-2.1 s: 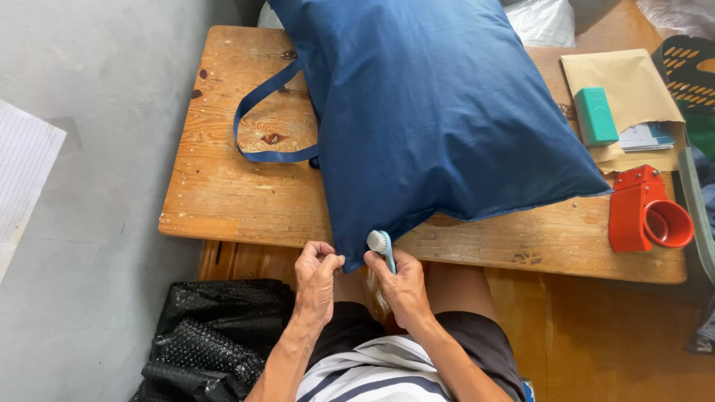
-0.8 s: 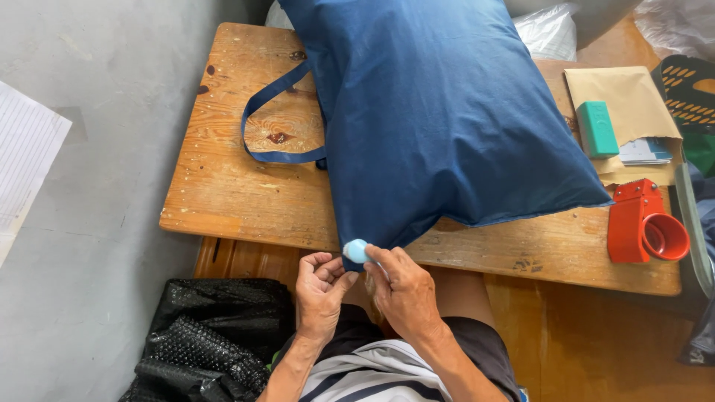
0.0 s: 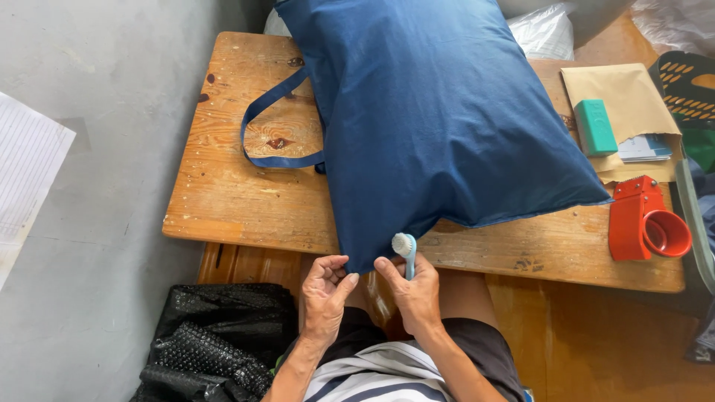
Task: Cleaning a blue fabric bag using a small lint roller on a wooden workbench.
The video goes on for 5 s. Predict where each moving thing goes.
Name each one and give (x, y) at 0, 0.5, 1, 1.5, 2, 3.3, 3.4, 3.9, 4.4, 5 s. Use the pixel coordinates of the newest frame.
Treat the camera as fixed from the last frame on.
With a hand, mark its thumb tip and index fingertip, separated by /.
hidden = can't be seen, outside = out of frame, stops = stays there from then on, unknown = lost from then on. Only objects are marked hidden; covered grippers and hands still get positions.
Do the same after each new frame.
small light blue lint brush: (409, 256) (396, 261) stops
left hand: (356, 275)/(346, 259) (347, 262)/(346, 259) (346, 261)/(344, 259) (344, 258)/(343, 258) (346, 259)/(344, 259) (344, 266)/(345, 257) (344, 267)/(344, 257) (346, 265)/(344, 254) (348, 267)/(345, 253) (335, 270)/(337, 260)
right hand: (378, 259)/(392, 270) (374, 263)/(395, 285) (374, 264)/(398, 286) (375, 264)/(397, 286) (374, 264)/(396, 287) (372, 266)/(380, 286) (371, 266)/(379, 286) (372, 266)/(379, 284) (372, 267)/(378, 285) (374, 265)/(395, 288)

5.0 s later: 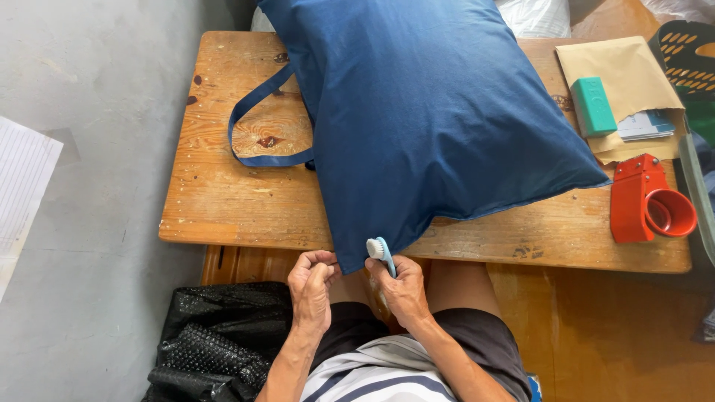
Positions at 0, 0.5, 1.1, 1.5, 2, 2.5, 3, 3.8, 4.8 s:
small light blue lint brush: (387, 258) (360, 265) (330, 302) (324, 333) (352, 309) (356, 307) stops
left hand: (330, 267)/(331, 258) (347, 272)/(323, 259) (342, 274)/(323, 263) (344, 274)/(325, 263) (341, 262)/(329, 253) (323, 261)/(318, 259) (327, 265)/(321, 257) (336, 264)/(326, 255) (338, 263)/(326, 255)
right hand: (369, 260)/(390, 282) (361, 271)/(359, 262) (329, 307)/(327, 298) (322, 337)/(318, 331) (354, 312)/(354, 311) (359, 309)/(358, 308) stops

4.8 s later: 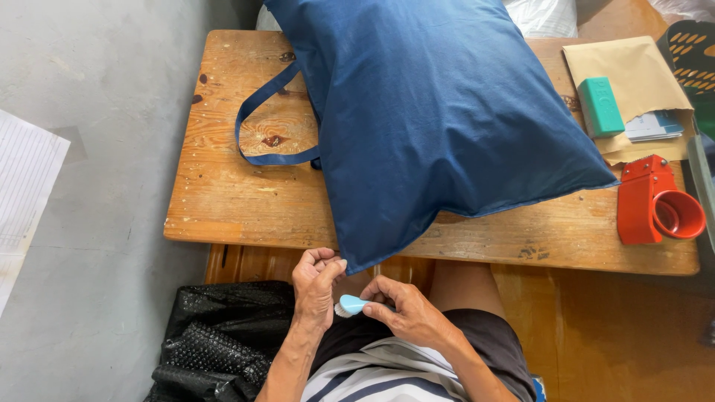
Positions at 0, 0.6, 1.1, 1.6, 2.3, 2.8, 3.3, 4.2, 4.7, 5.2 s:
small light blue lint brush: (363, 306) (363, 305) (364, 305) (391, 258) stops
right hand: (364, 307)/(364, 308) (364, 307)/(364, 307) (365, 307)/(365, 306) (366, 261)/(383, 280) (362, 260)/(390, 279) (359, 263)/(373, 276) (361, 261)/(377, 270) stops

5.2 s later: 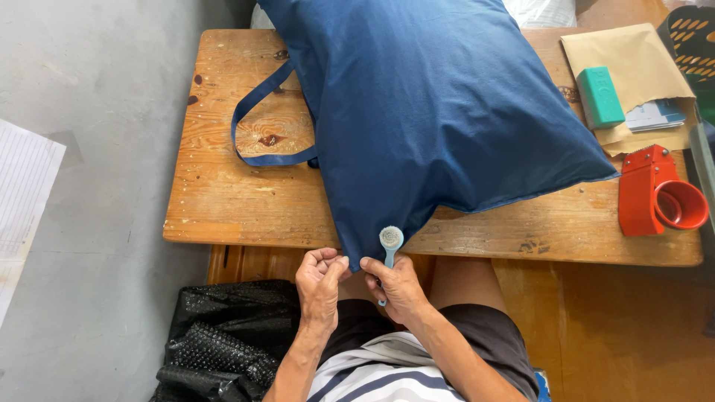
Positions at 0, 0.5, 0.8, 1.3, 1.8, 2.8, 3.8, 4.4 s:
navy blue fabric bag: (422, 100) (423, 101) (423, 101) (414, 98) (409, 99) (413, 98) (405, 107) (403, 107)
small light blue lint brush: (390, 256) (389, 256) (391, 257) (375, 259) (345, 297) (407, 251) (395, 264) (402, 265)
left hand: (344, 257)/(335, 254) (343, 258)/(335, 255) (327, 271)/(322, 268) (342, 301)/(312, 278) (278, 271)/(351, 252) (341, 246)/(360, 238) (344, 258)/(368, 265) (365, 253)/(385, 249)
right hand: (359, 260)/(373, 266) (359, 260)/(372, 268) (361, 261)/(376, 273) (378, 268)/(385, 241) (352, 303)/(335, 290) (413, 262)/(401, 242) (404, 274)/(390, 258) (402, 274)/(397, 250)

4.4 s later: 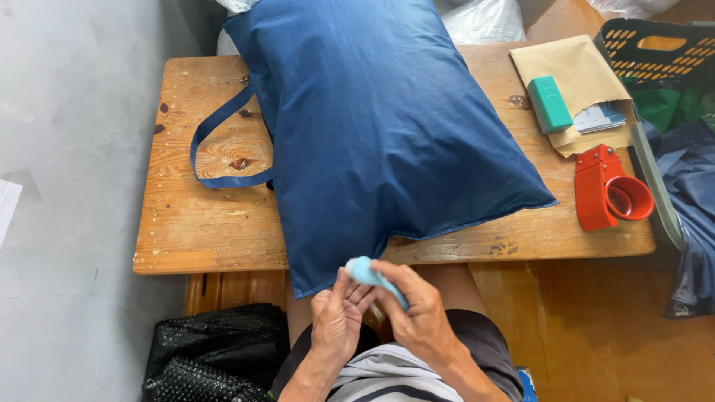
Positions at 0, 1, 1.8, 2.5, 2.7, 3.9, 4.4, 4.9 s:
navy blue fabric bag: (366, 127) (366, 127) (362, 137) (364, 139) (365, 137) (373, 140) (385, 139) (388, 138)
small light blue lint brush: (377, 280) (383, 268) (391, 268) (438, 256) (406, 266) (436, 262) (450, 268) (482, 261)
left hand: (342, 271)/(362, 265) (353, 255)/(368, 256) (355, 255)/(371, 252) (367, 251)/(392, 252) (373, 249)/(389, 251) (403, 245)/(421, 243) (405, 234)/(434, 250) (446, 232)/(465, 245)
right hand: (378, 289)/(371, 266) (392, 279)/(380, 258) (398, 281)/(388, 257) (437, 265)/(437, 243) (412, 277)/(404, 256) (440, 273)/(438, 250) (448, 275)/(451, 256) (484, 273)/(485, 249)

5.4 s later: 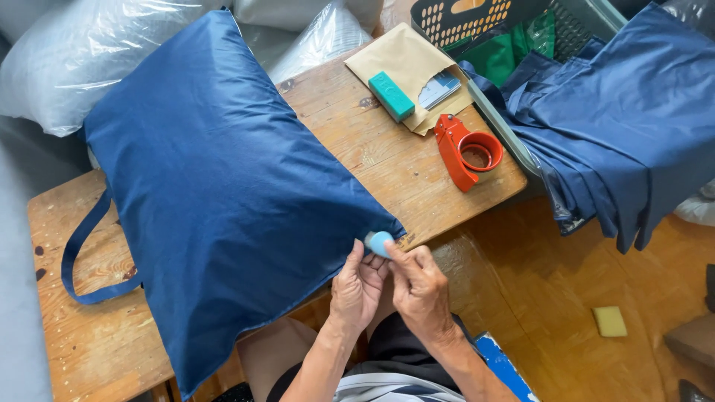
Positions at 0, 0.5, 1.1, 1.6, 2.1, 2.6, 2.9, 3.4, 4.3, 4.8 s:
navy blue fabric bag: (226, 199) (224, 195) (217, 202) (237, 202) (251, 207) (225, 221) (251, 191) (232, 171) (233, 191) (232, 193)
small light blue lint brush: (389, 252) (412, 246) (417, 235) (383, 242) (413, 238) (409, 246) (376, 287) (301, 265) (283, 365) (313, 318)
left hand: (357, 241)/(375, 236) (358, 244)/(386, 234) (327, 296)/(341, 285) (232, 373)/(232, 352) (124, 360)/(113, 368) (115, 311)/(99, 318) (111, 218)/(96, 225) (180, 250)/(171, 253) (260, 359)/(268, 373) (252, 364)/(264, 372)
right hand: (396, 261)/(387, 242) (421, 255)/(419, 233) (418, 249)/(427, 221) (384, 258)/(388, 232) (399, 252)/(420, 223) (394, 261)/(396, 234) (345, 311)/(359, 284) (270, 290)/(288, 272) (290, 367)/(271, 354) (310, 324)/(302, 305)

